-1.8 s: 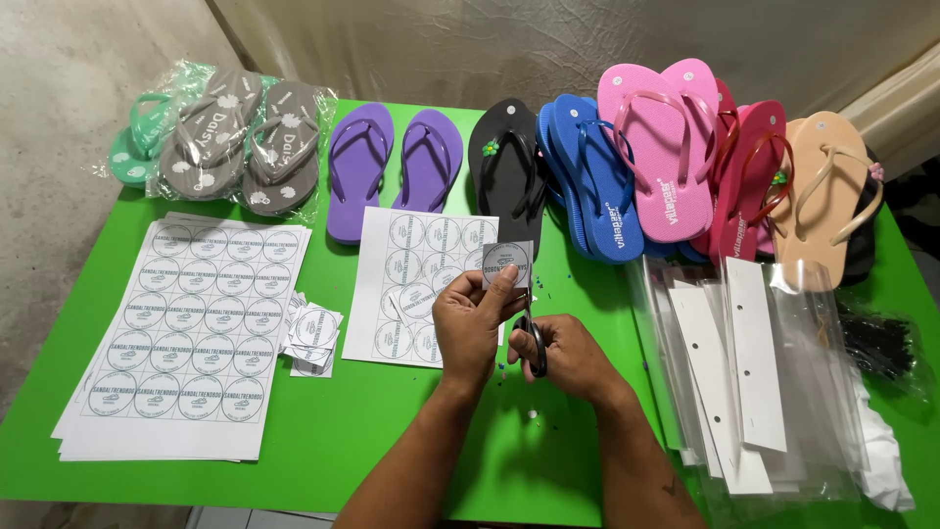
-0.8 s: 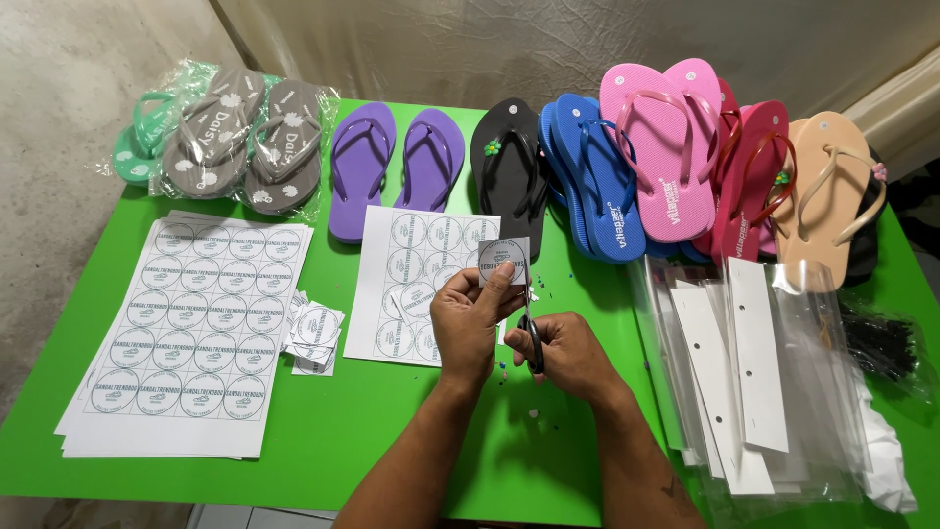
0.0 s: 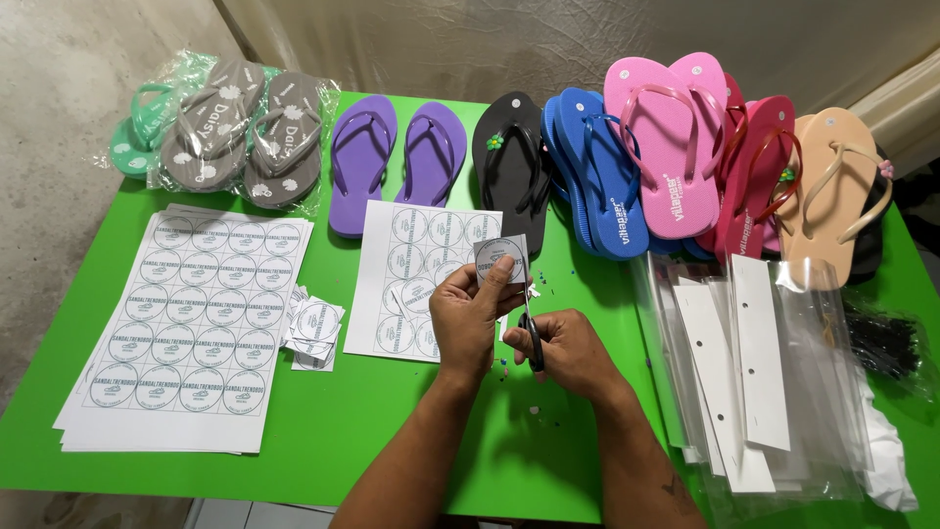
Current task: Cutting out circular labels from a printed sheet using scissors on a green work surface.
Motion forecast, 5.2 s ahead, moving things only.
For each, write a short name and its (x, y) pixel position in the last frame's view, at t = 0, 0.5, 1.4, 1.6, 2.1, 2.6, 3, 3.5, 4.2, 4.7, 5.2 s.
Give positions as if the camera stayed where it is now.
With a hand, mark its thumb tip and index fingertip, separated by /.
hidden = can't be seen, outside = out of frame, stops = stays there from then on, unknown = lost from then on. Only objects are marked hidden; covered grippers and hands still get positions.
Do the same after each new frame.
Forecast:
black-handled scissors: (529, 317) (532, 315) (538, 313) (538, 312) (543, 312) (546, 311) (545, 309) (557, 292) (551, 295) (567, 287) (568, 286)
single square paper label: (501, 260) (508, 264) (513, 266) (512, 267) (520, 269) (524, 271) (523, 272) (503, 266) (316, 312) stops
strip of printed round labels: (420, 294) (420, 294) (420, 294) (420, 294) (420, 294) (420, 294) (420, 294) (420, 294) (420, 294) (462, 276) (462, 275)
left hand: (515, 256)/(510, 269) (520, 262)/(514, 274) (519, 269)/(516, 278) (519, 270)/(515, 279) (526, 268)/(521, 279) (533, 271)/(528, 278) (533, 271)/(528, 279) (515, 262)/(509, 262) (323, 316)/(298, 304) (448, 293)/(410, 266) (471, 291)/(459, 264)
right hand: (502, 331)/(517, 363) (505, 325)/(518, 359) (511, 322)/(523, 356) (510, 322)/(523, 356) (514, 319)/(526, 352) (517, 314)/(525, 350) (519, 314)/(528, 349) (525, 293)/(529, 330) (521, 300)/(525, 328) (539, 282)/(534, 313) (537, 280)/(533, 307)

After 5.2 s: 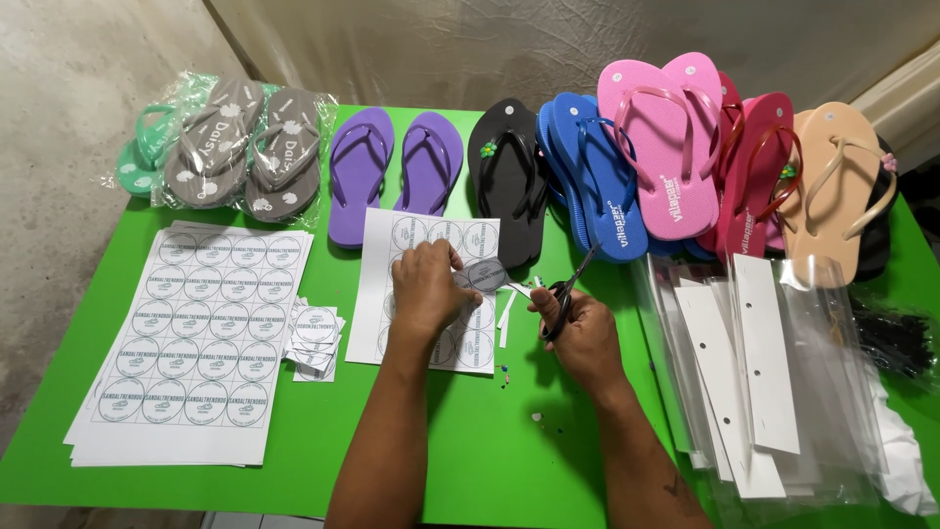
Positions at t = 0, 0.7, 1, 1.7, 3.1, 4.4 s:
black-handled scissors: (566, 291) (638, 284) (646, 287) (661, 287) (546, 304) (553, 316)
strip of printed round labels: (458, 284) (549, 270) (558, 263) (498, 233) (496, 237) (520, 255)
left hand: (471, 298)/(457, 271) (500, 277)/(489, 278) (571, 284)/(558, 290) (514, 248)/(511, 255) (513, 249)/(515, 262) (539, 265)/(538, 274)
right hand: (533, 286)/(532, 313) (593, 274)/(631, 275) (605, 268)/(640, 274) (617, 269)/(646, 271) (518, 316)/(521, 324) (526, 319)/(540, 348)

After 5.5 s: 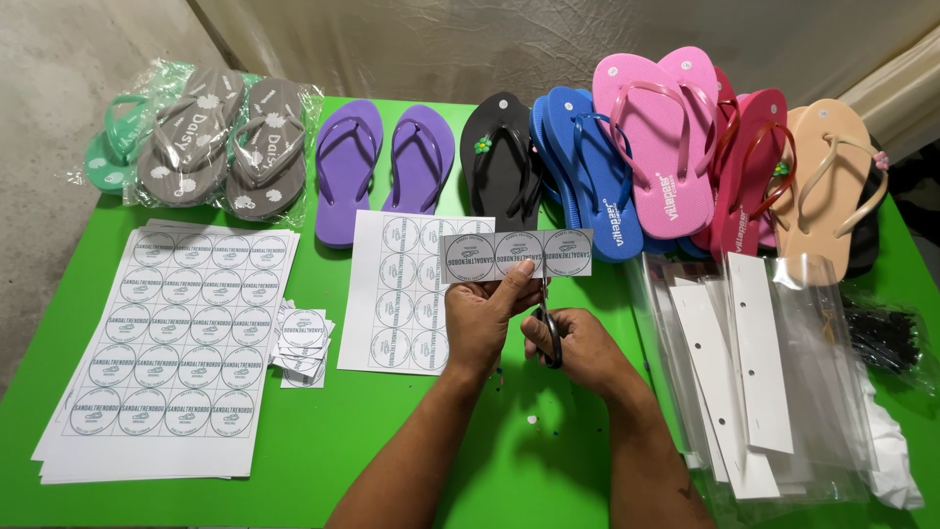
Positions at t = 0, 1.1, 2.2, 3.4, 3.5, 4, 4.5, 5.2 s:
strip of printed round labels: (517, 256) (513, 253) (518, 256) (525, 261) (529, 263) (529, 264) (525, 266) (502, 267)
left hand: (533, 264)/(529, 268) (538, 260)/(533, 265) (535, 266)/(531, 272) (543, 268)/(540, 272) (544, 271)/(539, 274) (543, 272)/(542, 277) (539, 274)/(545, 290) (532, 281)/(532, 286)

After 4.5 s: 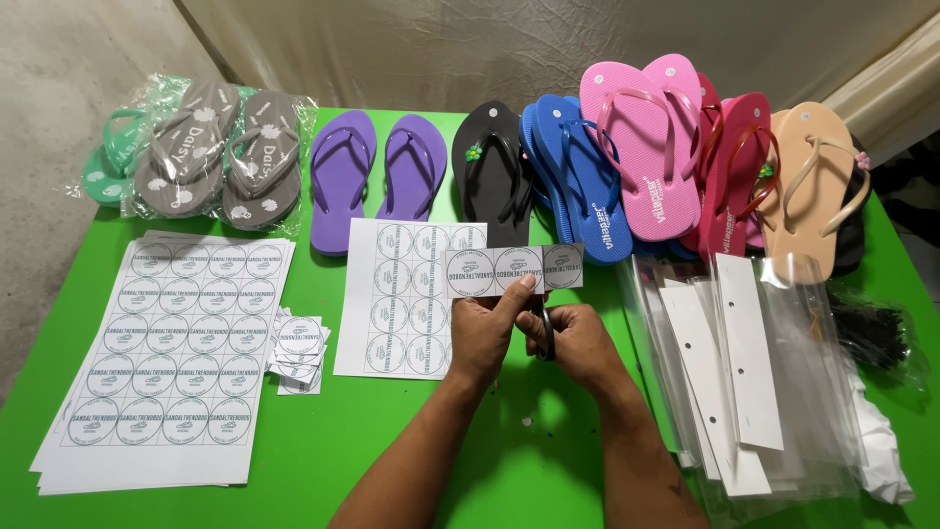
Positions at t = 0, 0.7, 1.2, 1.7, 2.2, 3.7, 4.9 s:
black-handled scissors: (546, 316) (531, 323) (537, 326) (599, 295) (641, 279) (614, 277) (566, 295)
strip of printed round labels: (515, 270) (494, 271) (452, 251) (526, 278) (577, 255) (552, 263) (500, 326)
single square paper label: hidden (548, 270) (504, 246) (538, 325) (532, 305) (288, 329) (297, 335)
left hand: (529, 278)/(536, 293) (524, 284)/(524, 290) (495, 240)/(468, 269) (555, 314)/(531, 291) (549, 305)/(529, 272) (305, 330)/(269, 303) (511, 304)/(507, 304)
right hand: (514, 313)/(530, 349) (502, 329)/(525, 361) (511, 352)/(523, 356) (555, 283)/(587, 262) (599, 263)/(630, 267) (575, 266)/(607, 266) (520, 296)/(553, 272)

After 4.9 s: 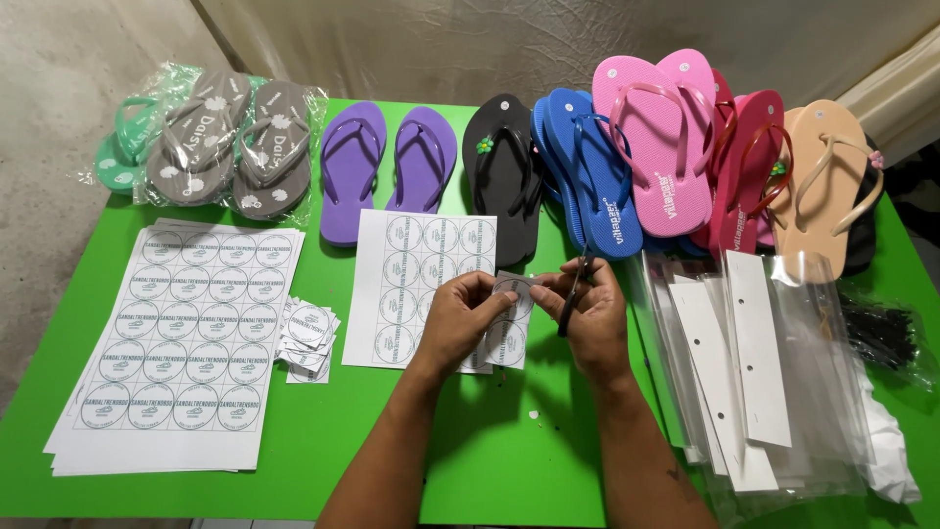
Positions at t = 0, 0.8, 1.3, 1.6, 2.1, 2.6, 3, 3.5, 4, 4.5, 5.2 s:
black-handled scissors: (574, 289) (593, 289) (524, 322) (526, 323) (526, 320) (526, 321) (526, 319) (524, 318) stops
strip of printed round labels: (508, 319) (526, 280) (481, 248) (504, 263) (516, 270) (516, 270) (516, 269) (515, 268) (511, 266) (507, 264) (500, 267)
left hand: (520, 297)/(515, 298) (518, 286)/(511, 286) (474, 260)/(470, 266) (495, 270)/(488, 278) (507, 276)/(499, 286) (508, 277)/(500, 286) (509, 277)/(501, 286) (508, 275)/(500, 285) (504, 274)/(496, 282) (502, 273)/(495, 281) (495, 266)/(489, 273)
right hand: (528, 289)/(562, 266) (558, 274)/(587, 261) (505, 333)/(507, 351) (503, 336)/(503, 348) (501, 333)/(506, 353) (501, 332)/(509, 355) (501, 330)/(512, 358) (501, 328)/(514, 362) (498, 330)/(517, 362) (496, 332)/(520, 362) (493, 338)/(516, 365)

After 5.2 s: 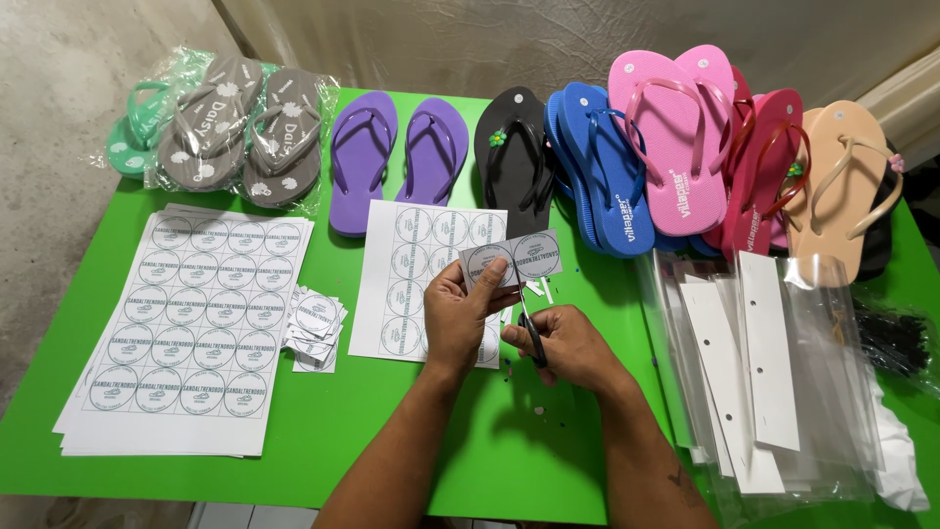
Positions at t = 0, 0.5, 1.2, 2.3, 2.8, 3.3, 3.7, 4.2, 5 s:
black-handled scissors: (527, 314) (529, 315) (533, 315) (536, 314) (535, 313) (536, 312) (528, 315) (521, 323) (555, 305)
strip of printed round labels: (511, 260) (515, 264) (520, 268) (526, 271) (526, 270) (529, 273) (518, 275) (511, 280) (489, 267)
left hand: (506, 259)/(500, 266) (508, 263)/(504, 267) (514, 266)/(508, 270) (519, 269)/(513, 272) (519, 269)/(513, 273) (523, 271)/(517, 272) (530, 279)/(507, 258) (527, 282)/(499, 261) (506, 265)/(477, 254)
right hand: (502, 331)/(524, 359) (503, 329)/(523, 356) (506, 326)/(526, 352) (508, 322)/(528, 350) (509, 320)/(527, 349) (509, 320)/(527, 349) (504, 326)/(524, 350) (496, 330)/(520, 355) (509, 305)/(543, 281)

